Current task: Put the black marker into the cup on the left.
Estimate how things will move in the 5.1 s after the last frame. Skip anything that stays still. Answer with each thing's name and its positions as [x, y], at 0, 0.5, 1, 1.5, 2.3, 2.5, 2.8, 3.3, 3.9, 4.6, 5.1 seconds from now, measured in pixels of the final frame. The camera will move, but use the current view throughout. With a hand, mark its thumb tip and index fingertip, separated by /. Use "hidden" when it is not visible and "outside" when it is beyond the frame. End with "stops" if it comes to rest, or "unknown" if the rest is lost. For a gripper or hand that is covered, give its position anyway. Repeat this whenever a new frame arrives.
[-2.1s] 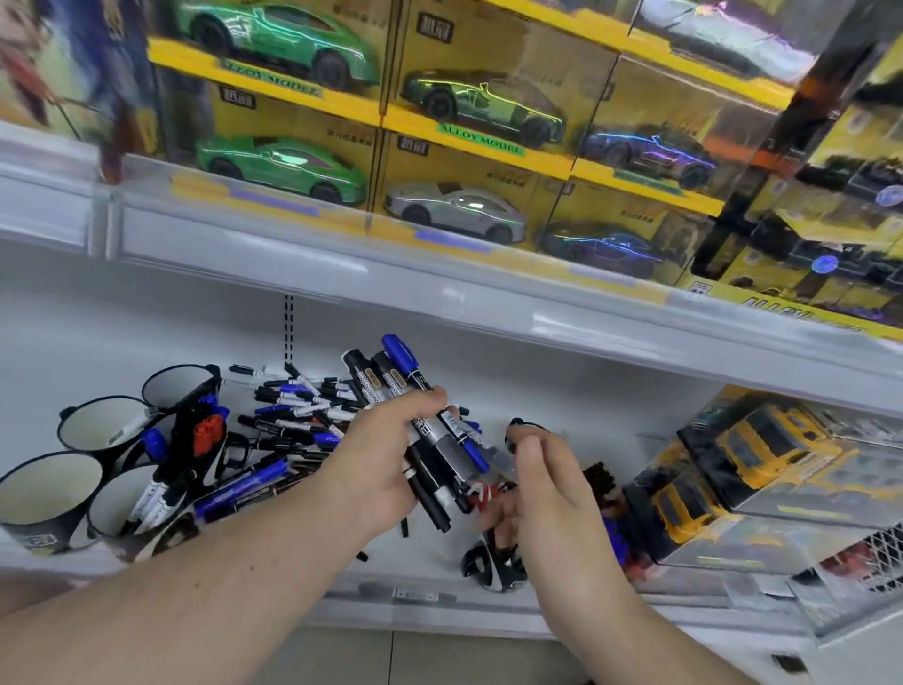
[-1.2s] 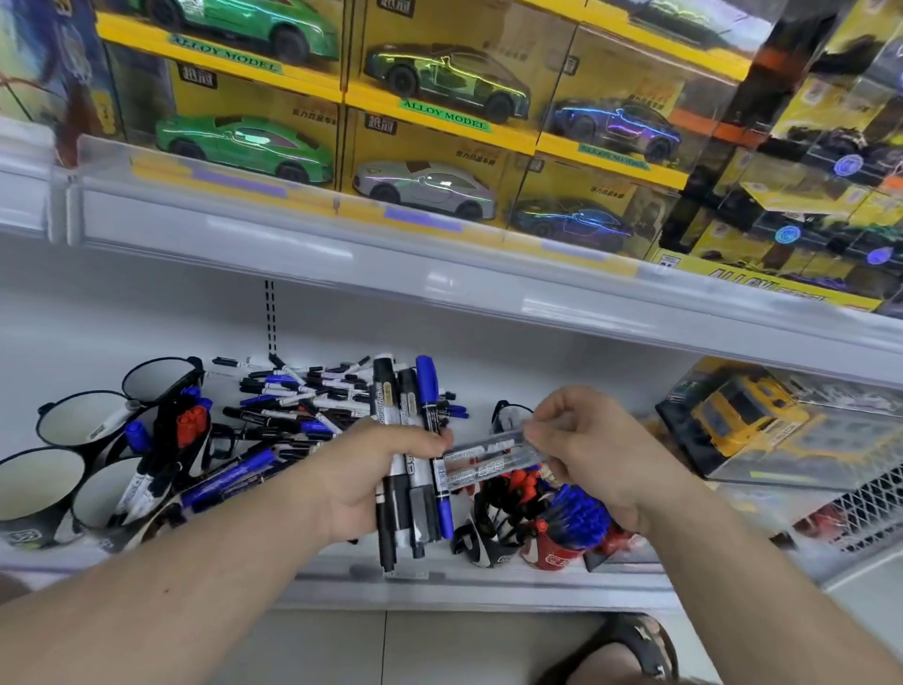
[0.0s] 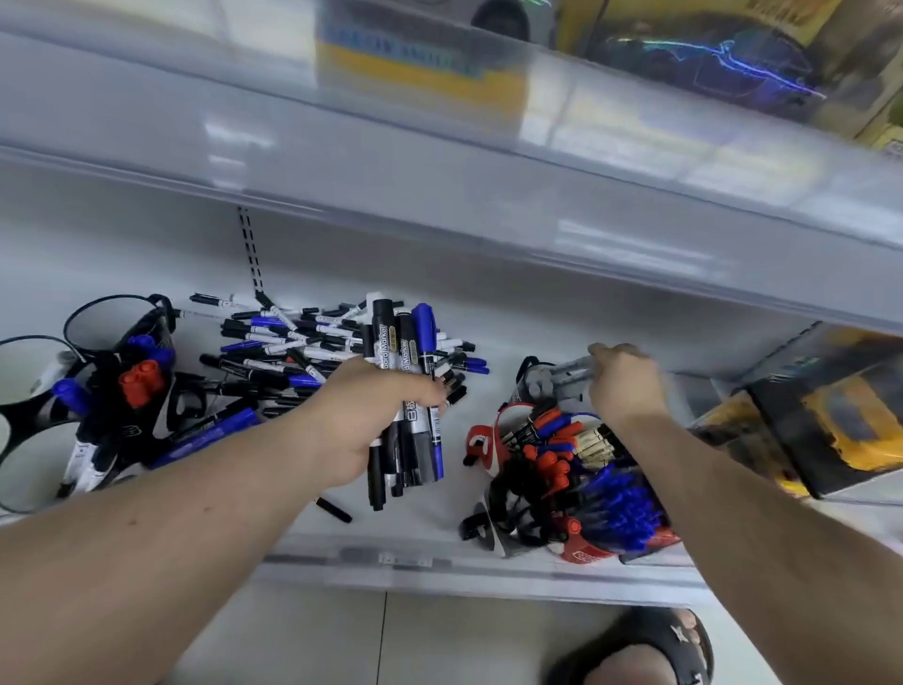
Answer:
pair of grey pens: [569, 376] [556, 380] [542, 384] stops
pair of blue markers: [430, 390] [433, 398] [433, 401] [517, 460] [534, 482] [519, 496] [520, 468] [605, 407] [535, 422] hidden hidden
thick white marker with black cap: hidden hidden hidden hidden hidden hidden hidden hidden hidden [408, 478] [377, 603]
pair of silver markers: [402, 395] [403, 399] [400, 406] [365, 475] [390, 521] [425, 515] [465, 503] [396, 469] [397, 425] [364, 485] [315, 584]
all-white marker: [384, 384] [383, 383] [381, 382] [346, 456] [375, 490] [417, 488] [453, 481] hidden hidden hidden hidden
left hand: [446, 400]/[442, 400] [447, 407]/[447, 404] [464, 424]/[443, 396] [424, 504]/[439, 495] [445, 591]/[465, 503] [493, 617]/[461, 468] [500, 577]/[481, 505] [417, 525]/[432, 492] [437, 478]/[442, 436] [383, 546]/[454, 501] [338, 670]/[457, 622]
right hand: [615, 377]/[594, 346] [529, 361]/[563, 349] [518, 292]/[519, 301] [553, 368]/[518, 340] [562, 386]/[547, 408] [558, 400]/[529, 429] [525, 392]/[522, 394] [702, 354]/[689, 345] [580, 395]/[566, 415] [511, 321]/[503, 333] [450, 400]/[403, 426]

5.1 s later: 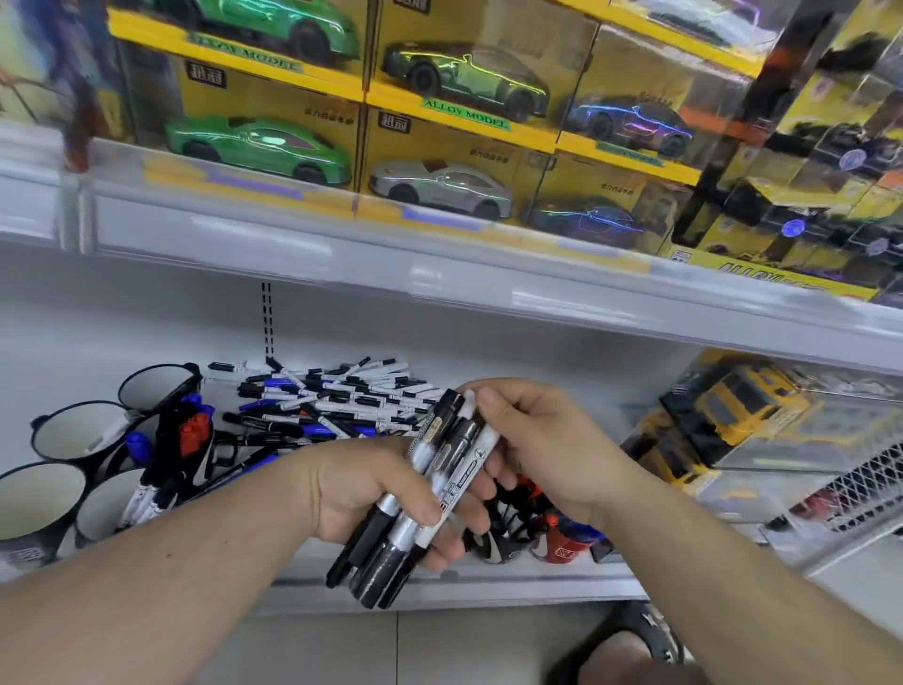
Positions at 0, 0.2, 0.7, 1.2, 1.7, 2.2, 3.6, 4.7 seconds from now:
thick white marker with black cap: [444, 506] [439, 530] [533, 452] [515, 485] [481, 475] [531, 414] [552, 451] hidden
pair of silver markers: [413, 491] [410, 513] [399, 479] [436, 476] [430, 454] [385, 403] [404, 461] [426, 439]
all-white marker: hidden hidden hidden [430, 486] [415, 451] [395, 429] [390, 497] [419, 468]
thin black-and-white marker: hidden hidden [370, 532] [404, 516] [401, 489] [381, 441] [376, 491] [404, 469]
left hand: [435, 526]/[490, 508] [429, 548]/[485, 528] [437, 495]/[472, 464] [488, 470]/[484, 478] [480, 457]/[474, 448] [407, 364]/[412, 375] [441, 463]/[441, 457] [461, 434]/[462, 428]
right hand: [471, 394]/[445, 413] [472, 414]/[448, 434] [563, 383]/[545, 379] [510, 417]/[489, 420] [472, 477]/[476, 447] [481, 453]/[501, 468] [602, 416]/[597, 408] [487, 442]/[482, 450]

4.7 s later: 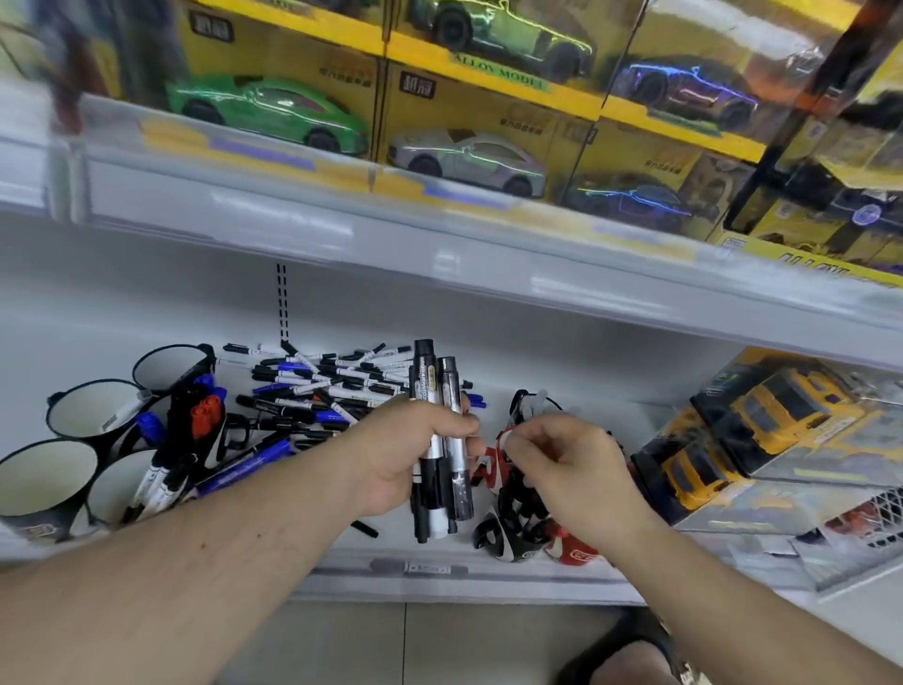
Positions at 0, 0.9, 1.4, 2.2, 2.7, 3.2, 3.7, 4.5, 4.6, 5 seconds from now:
pair of silver markers: [442, 435] [324, 392] [207, 395] [175, 421] [254, 429] [357, 439] [351, 418] [43, 463] [40, 471] hidden
all-white marker: [433, 466] hidden hidden [53, 434] [137, 414] [251, 413] [105, 448] outside outside outside
thin black-and-white marker: [418, 466] hidden hidden [39, 476] [119, 462] [226, 459] [77, 477] outside outside outside
thin black marker: hidden hidden hidden [78, 501] [150, 487] [249, 485] [117, 478] outside outside outside
left hand: [479, 431]/[480, 425] [360, 353]/[362, 377] [229, 343]/[248, 380] [119, 424]/[109, 414] [198, 420]/[163, 404] [296, 427]/[270, 412] [163, 409]/[179, 425] outside outside outside
right hand: [507, 441]/[501, 449] [344, 450]/[336, 436] [245, 433]/[231, 375] [234, 415]/[172, 381] [318, 437]/[278, 409] [411, 428]/[409, 412] [411, 396]/[411, 372] [68, 432]/[74, 410] [57, 448]/[62, 426] [34, 444]/[43, 440]

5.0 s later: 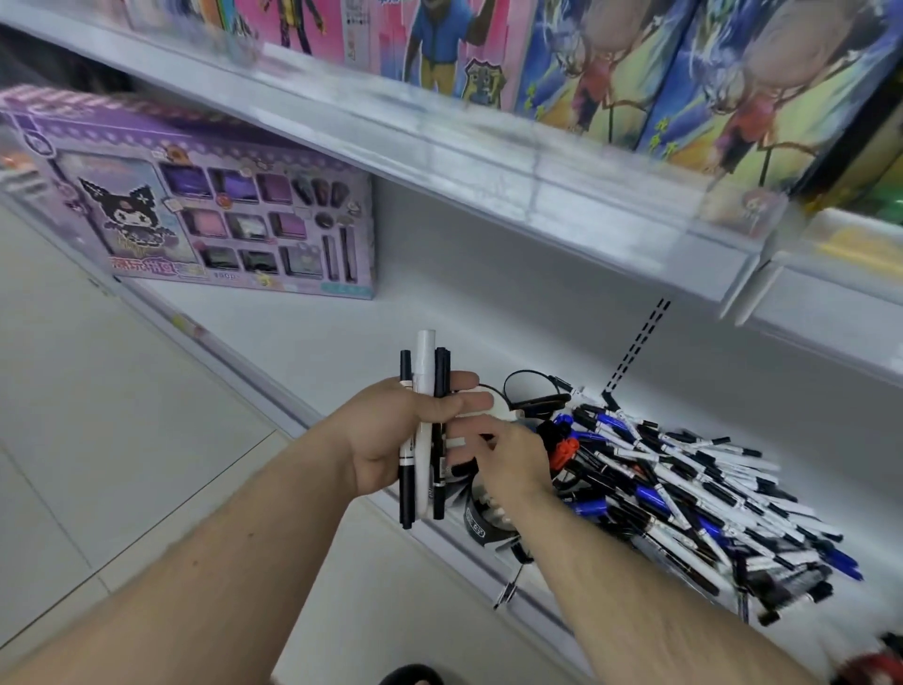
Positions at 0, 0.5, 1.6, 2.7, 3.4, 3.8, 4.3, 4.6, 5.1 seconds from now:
all-white marker: [423, 410] [535, 499] [607, 451] [502, 406] hidden hidden hidden hidden hidden
thin black-and-white marker: [406, 439] [501, 520] [539, 481] [411, 420] [486, 425] [553, 494] [508, 422] [581, 441] [618, 476]
thin black marker: [440, 432] [540, 540] [578, 458] [422, 412] [501, 417] [579, 490] [742, 430] [706, 478] [724, 485]
left hand: [463, 407]/[480, 387] [592, 520]/[617, 516] [629, 464]/[637, 445] [448, 363]/[462, 375] [516, 352]/[550, 360] [633, 442]/[659, 465] [500, 347]/[550, 390] [591, 396]/[597, 424] [588, 422]/[578, 427]
right hand: [467, 433]/[465, 429] [566, 429]/[570, 403] [623, 506]/[610, 498] [523, 398]/[519, 406] [555, 419]/[544, 427] [617, 411]/[624, 397] [841, 478]/[841, 479] [730, 541]/[723, 505] [715, 497]/[732, 471]

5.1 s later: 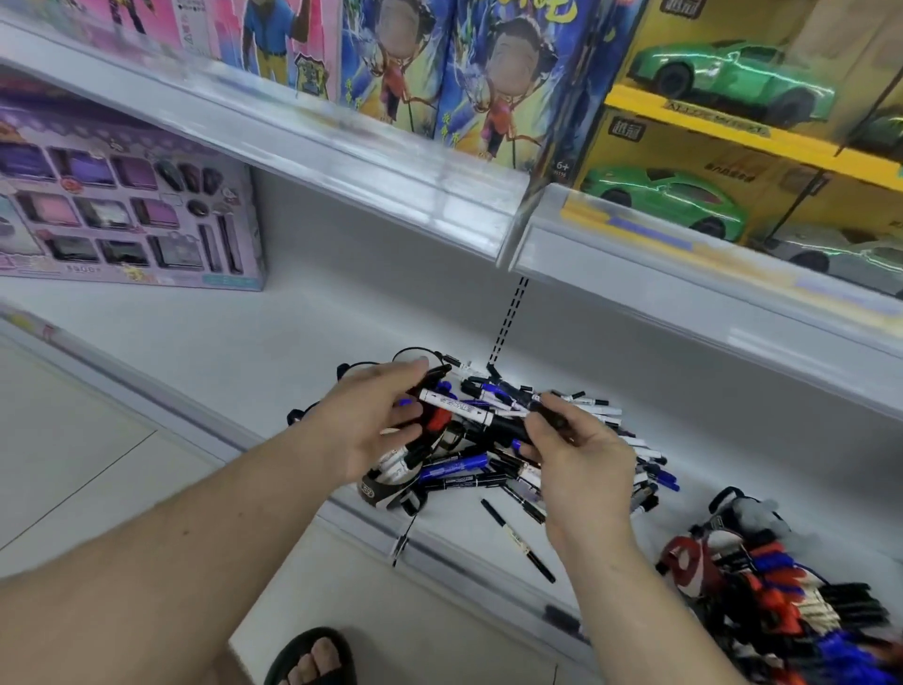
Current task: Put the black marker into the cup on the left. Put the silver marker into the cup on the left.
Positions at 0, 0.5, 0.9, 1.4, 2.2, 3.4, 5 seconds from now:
thin black-and-white marker: [459, 410] [406, 401] hidden hidden hidden hidden hidden
thin black marker: [533, 405] [410, 449] [436, 408] [629, 451] [768, 558] hidden hidden
bunch of silver and black markers: hidden [627, 501] [627, 501] [627, 501] [627, 501] [627, 501] [610, 513]
left hand: [432, 368]/[427, 374] [400, 375]/[390, 373] [404, 392]/[395, 383] [574, 449]/[578, 452] [672, 509]/[663, 482] [580, 462]/[577, 441] [584, 483]/[577, 467]
right hand: [528, 416]/[538, 394] [428, 463]/[407, 432] [445, 428]/[438, 408] [664, 460]/[664, 430] [797, 573]/[792, 585] [627, 494]/[626, 500] [608, 492]/[617, 501]

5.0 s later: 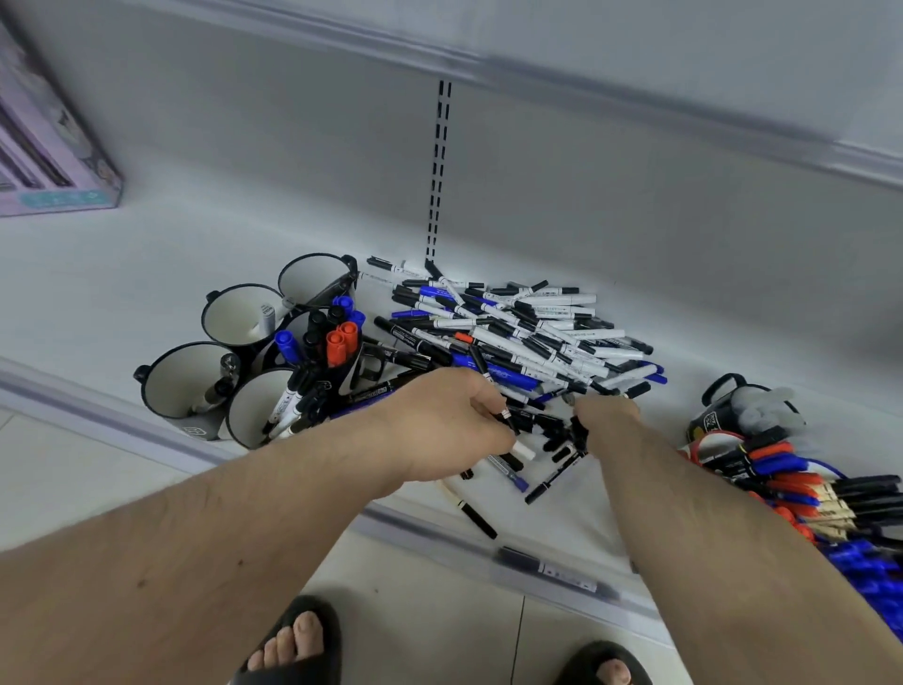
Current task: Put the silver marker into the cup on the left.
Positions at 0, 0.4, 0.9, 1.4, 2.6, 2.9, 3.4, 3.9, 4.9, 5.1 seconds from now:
bunch of silver and black markers: [581, 424] [575, 422] [566, 434] [690, 421] [601, 444] [588, 438] [558, 394] [582, 446] [609, 530] [618, 560]
thin white marker with black ends: hidden hidden hidden [787, 396] [707, 408] [693, 387] [823, 430] [655, 442] [656, 604] [663, 655]
left hand: [513, 428]/[511, 399] [539, 408]/[510, 436] [550, 404]/[551, 472] [529, 439]/[549, 420] [675, 450]/[623, 455] [683, 480]/[651, 500] [639, 476]/[622, 448] [609, 601]/[642, 536] [691, 669]/[712, 610] outside/[708, 659]
right hand: [578, 401]/[591, 407] [556, 401]/[559, 402] [536, 403]/[553, 401] [646, 412]/[669, 398] [610, 378]/[573, 392] [639, 360]/[590, 351] [732, 357]/[693, 355] [613, 411]/[550, 419] [751, 468]/[747, 366] [793, 454]/[766, 432]

